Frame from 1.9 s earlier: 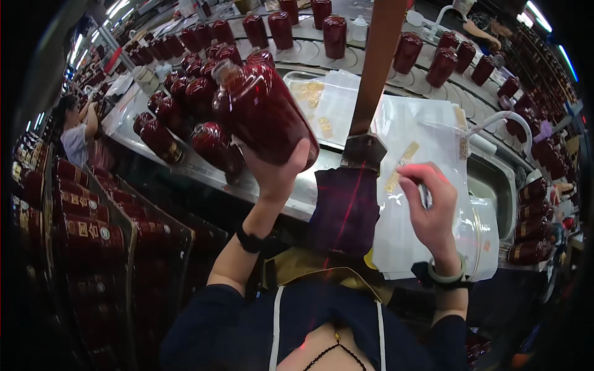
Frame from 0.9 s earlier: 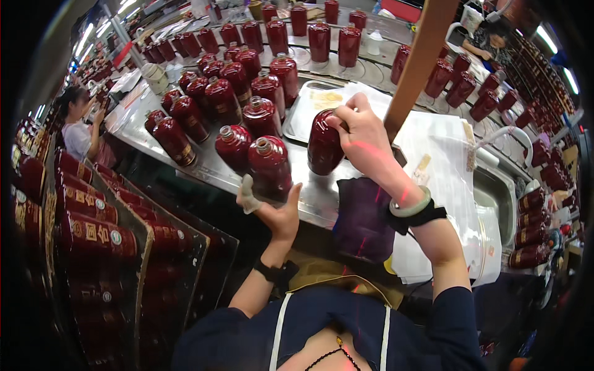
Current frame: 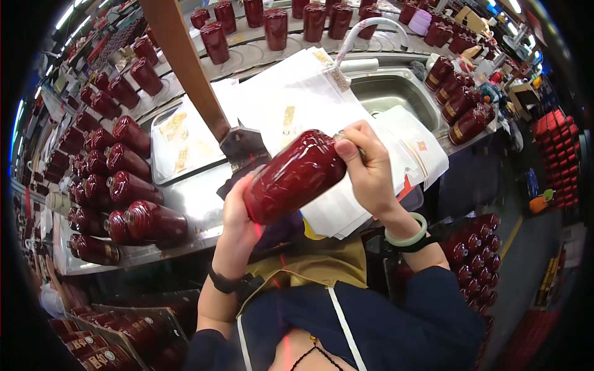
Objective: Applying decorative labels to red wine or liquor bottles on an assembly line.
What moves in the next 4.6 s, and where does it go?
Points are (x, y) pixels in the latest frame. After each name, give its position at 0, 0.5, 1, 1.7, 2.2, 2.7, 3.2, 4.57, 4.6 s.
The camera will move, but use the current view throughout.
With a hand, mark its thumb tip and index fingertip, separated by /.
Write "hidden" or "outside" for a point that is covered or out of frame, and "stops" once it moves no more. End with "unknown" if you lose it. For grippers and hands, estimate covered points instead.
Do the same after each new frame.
glossy red bottle: (295, 176) (286, 202) (255, 178) (256, 178) (257, 186) (258, 181) (253, 172) (259, 180) (258, 181)
gold decorative label: (288, 122) (288, 122) (288, 122) (288, 122) (288, 122) (288, 122) (288, 122) (341, 117) (340, 116)
dark green scraper: (362, 156) (329, 146) (283, 172) hidden hidden (369, 108) (283, 197) hidden hidden
left hand: (246, 175)/(266, 165) (286, 231)/(277, 186) (243, 183)/(260, 178) (283, 206)/(235, 169) (290, 221)/(230, 181) (284, 214)/(243, 174) (288, 204)/(231, 175) (286, 209)/(235, 183) (288, 210)/(234, 183)
right hand: (335, 142)/(335, 147) (299, 139)/(304, 144) (261, 173)/(266, 152) (309, 146)/(302, 138) (375, 91)/(371, 91) (353, 91)/(352, 93) (247, 188)/(240, 196) (352, 109)/(368, 97) (353, 108)/(368, 99)

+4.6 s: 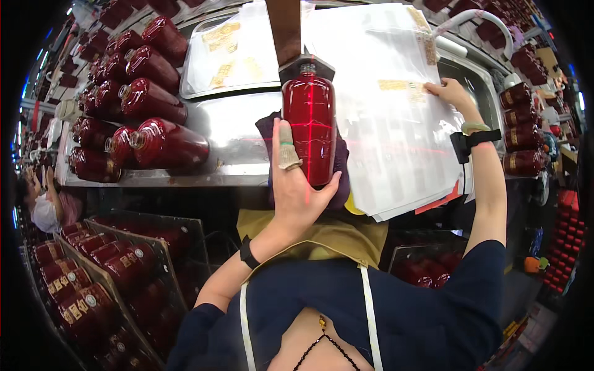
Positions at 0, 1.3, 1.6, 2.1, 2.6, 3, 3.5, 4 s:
gold decorative label: (408, 86) (305, 169) (309, 158) (310, 150) stops
dark green scraper: hidden (391, 159) (378, 166) (364, 161) stops
left hand: (335, 173)/(283, 124) (271, 170)/(275, 133) (287, 154)/(283, 131) (286, 146)/(278, 127) stops
right hand: (425, 85)/(441, 83) (346, 159)/(358, 162) (346, 155)/(353, 162) (337, 146)/(336, 149) stops

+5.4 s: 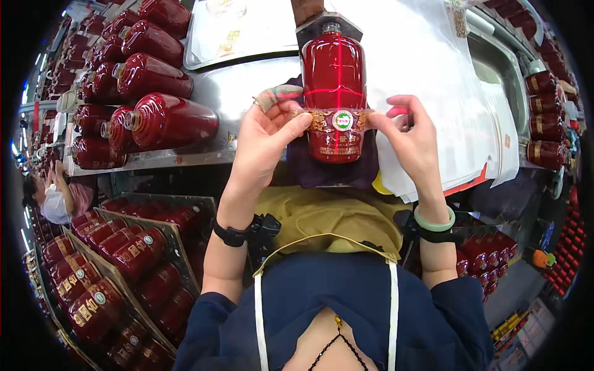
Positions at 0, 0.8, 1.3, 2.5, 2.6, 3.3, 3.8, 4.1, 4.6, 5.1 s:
gold decorative label: (341, 122) (343, 121) (344, 121) (329, 118) (329, 119) (333, 121) (333, 122) (334, 122) (323, 121) (331, 120)
dark green scraper: (403, 125) (387, 125) (387, 124) hidden hidden (382, 127) (384, 125) (384, 127) (388, 115) (376, 131)
left hand: (308, 118)/(298, 92) (304, 114)/(302, 93) (306, 116)/(303, 94) (335, 152)/(305, 95) (336, 151)/(307, 93) (330, 152)/(315, 102) (334, 153)/(318, 107) (334, 154)/(319, 108) (345, 157)/(352, 111) (326, 152)/(312, 96)
right hand: (375, 115)/(382, 112) (348, 120)/(370, 81) (348, 119)/(371, 80) (341, 160)/(368, 79) (344, 154)/(367, 79) (350, 119)/(363, 89) (352, 115)/(359, 91) (348, 120)/(358, 93) (393, 108)/(395, 85) (385, 111)/(382, 96)

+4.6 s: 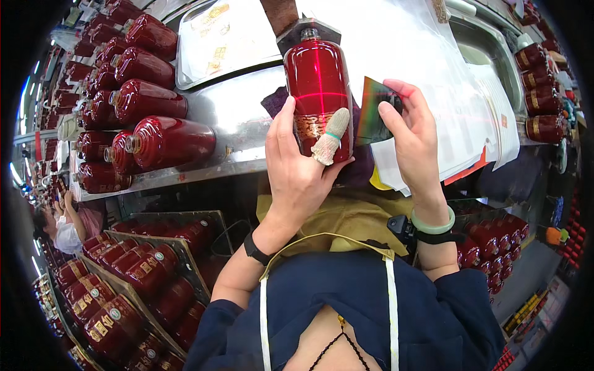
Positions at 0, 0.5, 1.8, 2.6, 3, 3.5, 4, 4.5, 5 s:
gold decorative label: (314, 125) (321, 123) (328, 117) stops
dark green scraper: (376, 111) (366, 128) (374, 119) (327, 172) (378, 133) (375, 118) (376, 125) (372, 131) (372, 129)
left hand: (340, 158)/(338, 112) (321, 155)/(298, 102) (310, 127)/(286, 89) (326, 151)/(283, 93) (327, 154)/(284, 97) (323, 114)/(292, 83) (299, 126)/(287, 86) (312, 132)/(282, 86) (300, 132)/(280, 96)
right hand: (379, 103)/(380, 80) (372, 107)/(368, 93) (341, 134)/(346, 96) (353, 182)/(338, 174) (373, 138)/(369, 119) (340, 116)/(348, 94) (342, 138)/(353, 97) (333, 157)/(351, 92) (336, 142)/(349, 93)

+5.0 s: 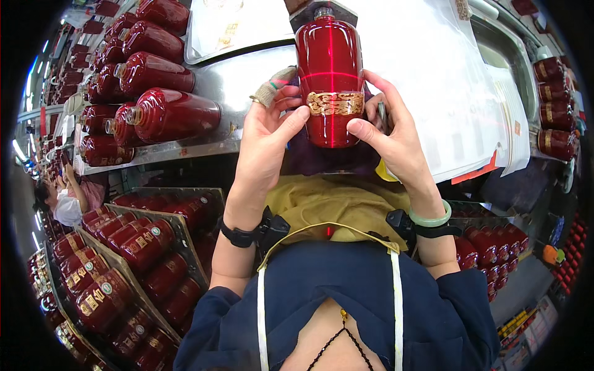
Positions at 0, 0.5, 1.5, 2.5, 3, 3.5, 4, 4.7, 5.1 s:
dark green scraper: (382, 117) (388, 110) (379, 108) (386, 112) (367, 121) (367, 100) (410, 101) (397, 109) (386, 113)
left hand: (308, 113)/(290, 75) (326, 109)/(305, 73) (310, 107)/(278, 75) (302, 106)/(278, 78) (327, 141)/(305, 91) (334, 138)/(330, 88) (329, 142)/(303, 89) (332, 144)/(302, 81) (325, 119)/(303, 73)
right hand: (344, 126)/(362, 78) (357, 102)/(363, 80) (344, 105)/(354, 84) (357, 104)/(364, 81) (372, 110)/(376, 93) (371, 86)/(375, 68) (419, 89)/(417, 70) (361, 109)/(374, 81) (350, 123)/(362, 83)

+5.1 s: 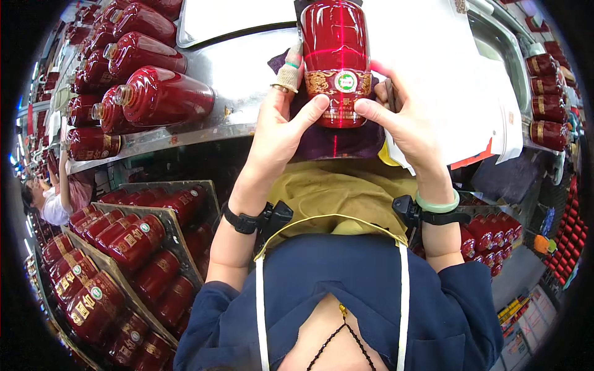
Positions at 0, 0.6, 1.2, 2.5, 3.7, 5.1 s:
dark green scraper: (390, 96) (390, 96) (386, 106) (397, 78) (411, 93) (394, 87)
left hand: (330, 99)/(304, 54) (324, 104)/(301, 55) (326, 104)/(302, 53) (338, 140)/(324, 84) (336, 123)/(302, 56) (332, 120)/(306, 58)
right hand: (355, 104)/(364, 66) (356, 105)/(365, 63) (351, 114)/(365, 75) (404, 81)/(401, 48) (405, 77)/(402, 64) (366, 83)/(366, 90)

